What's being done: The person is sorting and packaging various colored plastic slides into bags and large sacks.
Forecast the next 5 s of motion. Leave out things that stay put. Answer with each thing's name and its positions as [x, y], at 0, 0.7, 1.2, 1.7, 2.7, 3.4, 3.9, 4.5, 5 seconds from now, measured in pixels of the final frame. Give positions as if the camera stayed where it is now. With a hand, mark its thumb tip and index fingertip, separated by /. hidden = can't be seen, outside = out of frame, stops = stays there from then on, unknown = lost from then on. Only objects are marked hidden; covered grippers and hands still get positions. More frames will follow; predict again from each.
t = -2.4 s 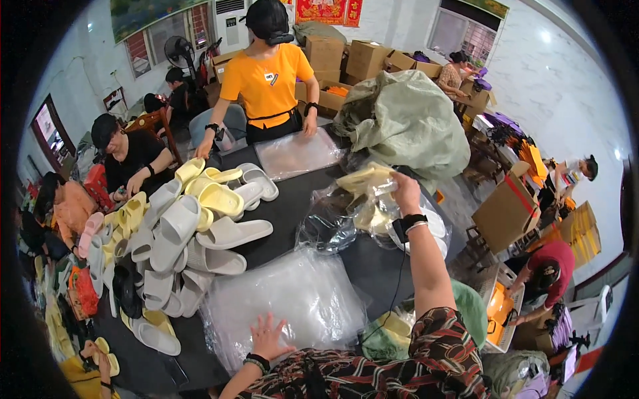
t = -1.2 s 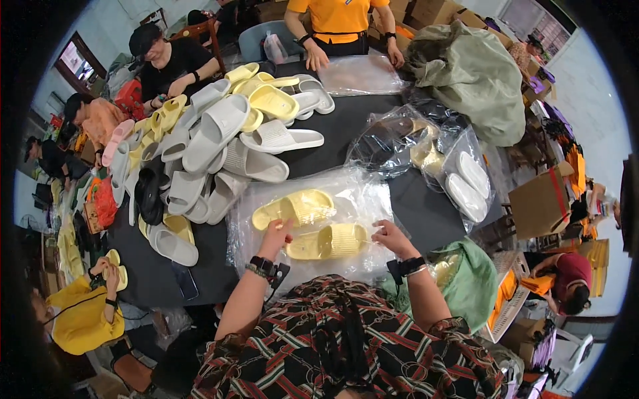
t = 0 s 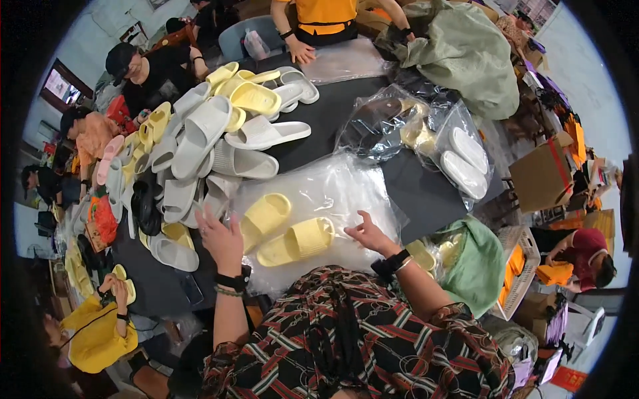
pair of yellow slides: [281, 232] [281, 234] [275, 234] [284, 232] [287, 227] [285, 225] [288, 226] [290, 223] [298, 224]
clear plastic bag: [298, 221] [301, 216] [292, 216] [297, 216] [308, 212] [305, 211] [308, 213] [305, 218] [304, 220]
left hand: [231, 217]/[208, 206] [334, 243]/[334, 205] unknown
right hand: [346, 232]/[360, 212] [359, 249]/[359, 223] [333, 169]/[337, 169] [349, 252]/[338, 202] [353, 255]/[344, 206] unknown

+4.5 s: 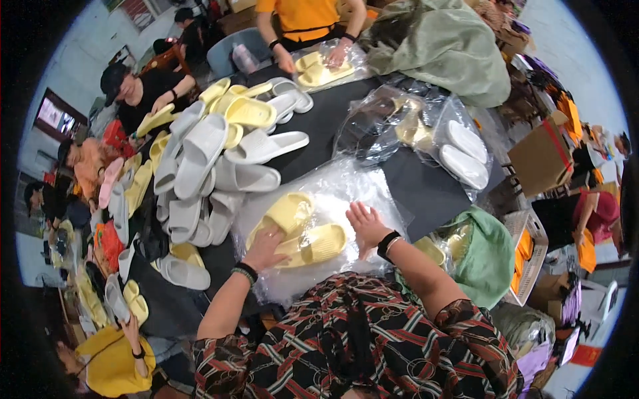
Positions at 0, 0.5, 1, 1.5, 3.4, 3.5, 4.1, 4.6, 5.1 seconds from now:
pair of yellow slides: [298, 233] [305, 234] [218, 264] [297, 227] [292, 243] [269, 239] [167, 205] stops
left hand: [287, 260]/[283, 240] [308, 243]/[298, 230] [220, 265]/[211, 271] [303, 233]/[297, 232] [294, 242]/[290, 244] [271, 240]/[267, 241] [172, 198]/[164, 200] [295, 245]/[282, 226] [317, 267]/[310, 242]

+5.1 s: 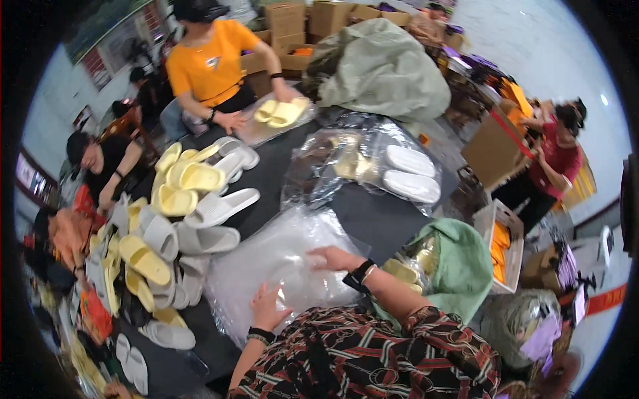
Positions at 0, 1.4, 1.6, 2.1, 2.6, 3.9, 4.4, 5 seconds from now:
pair of light grey slides: [410, 174] [329, 201] [266, 257] [260, 278] [264, 278] [276, 287] [274, 287] [283, 284]
clear plastic bag: [404, 170] [326, 186] [266, 247] [258, 271] [262, 272] [268, 277] [272, 281] [276, 275]
left hand: [290, 312]/[278, 289] [276, 295]/[266, 282] [228, 293]/[232, 290] [219, 285]/[199, 282] [225, 290]/[214, 286] [212, 285]/[222, 285] [230, 305]/[231, 306] [281, 243]/[278, 229]
right hand: [317, 269]/[311, 251] [360, 195]/[349, 171] [297, 209]/[301, 184] [305, 271]/[314, 277] [304, 264]/[310, 265] [291, 216]/[295, 221] [322, 289]/[335, 291] [321, 288]/[326, 291]

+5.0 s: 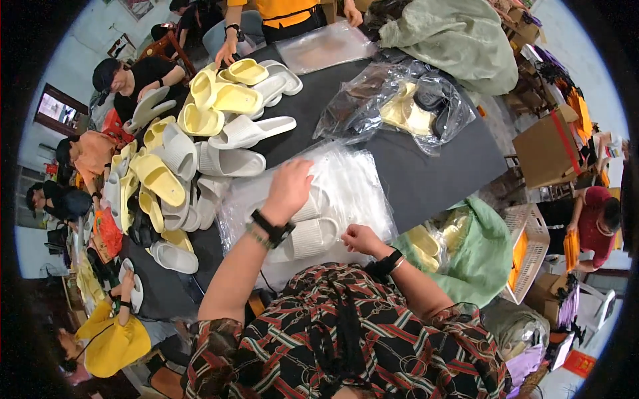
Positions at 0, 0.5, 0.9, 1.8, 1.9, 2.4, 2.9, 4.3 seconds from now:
pair of light grey slides: [303, 222] [312, 221] [310, 224] [297, 229] [297, 229] [308, 223] [313, 214] [307, 218]
left hand: [311, 179]/[311, 162] [324, 158]/[319, 156] [307, 158]/[304, 144] [279, 239]/[274, 217] [275, 236]/[277, 215] [297, 232]/[300, 205] [314, 220]/[312, 215] [305, 226]/[304, 223]
right hand: [342, 236]/[346, 240] [345, 239]/[350, 245] [356, 233]/[362, 224] [371, 231]/[355, 180] [370, 231]/[354, 179] [370, 231]/[358, 180] [367, 230]/[355, 180] [349, 250]/[334, 212]

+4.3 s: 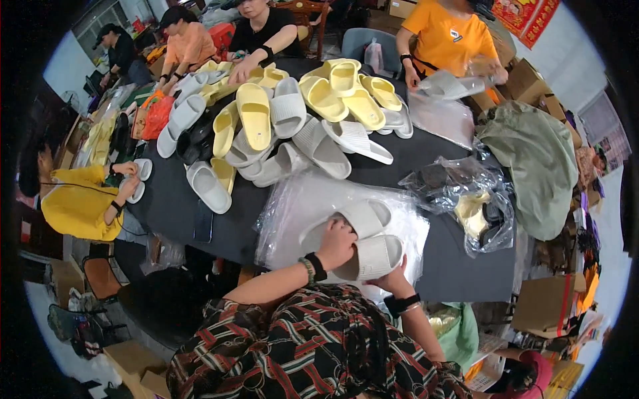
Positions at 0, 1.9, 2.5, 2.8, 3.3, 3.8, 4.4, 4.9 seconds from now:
pair of light grey slides: [357, 240] [315, 225] [381, 237] [364, 207] [368, 244] [351, 259] [285, 233] [241, 139]
left hand: [352, 245]/[352, 242] [310, 232]/[312, 228] [380, 238]/[379, 236] [360, 207]/[359, 205] [358, 249]/[359, 246] [348, 261]/[349, 259] [280, 235]/[279, 234] [227, 131]/[228, 130]
right hand: [364, 286]/[374, 249] [368, 284]/[387, 244] [368, 292]/[375, 272] [370, 288]/[373, 267] [415, 248]/[419, 234] [389, 247]/[391, 238] [386, 260]/[393, 238] [376, 267]/[378, 251]

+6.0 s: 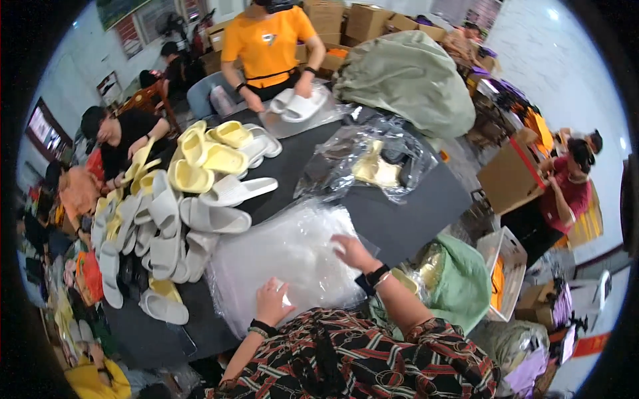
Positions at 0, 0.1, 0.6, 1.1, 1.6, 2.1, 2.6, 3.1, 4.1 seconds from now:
black slides in a clear bag: [332, 160] [332, 160] [336, 159] [320, 167] [274, 278] [273, 289] [264, 285] [265, 284] [271, 273]
left hand: [294, 308]/[288, 286] [294, 307]/[287, 284] [295, 306]/[288, 284] [295, 306]/[287, 285] [207, 290]/[206, 287] [228, 296]/[241, 304] [199, 281]/[193, 278] [215, 295]/[219, 301] [200, 289]/[218, 286]
right hand: [335, 251]/[332, 239] [353, 224]/[355, 215] [329, 174]/[352, 180] [345, 176]/[347, 164] [324, 196]/[320, 179] [313, 254]/[319, 251] [322, 255]/[326, 255] [337, 278]/[343, 277] [306, 209]/[312, 213]

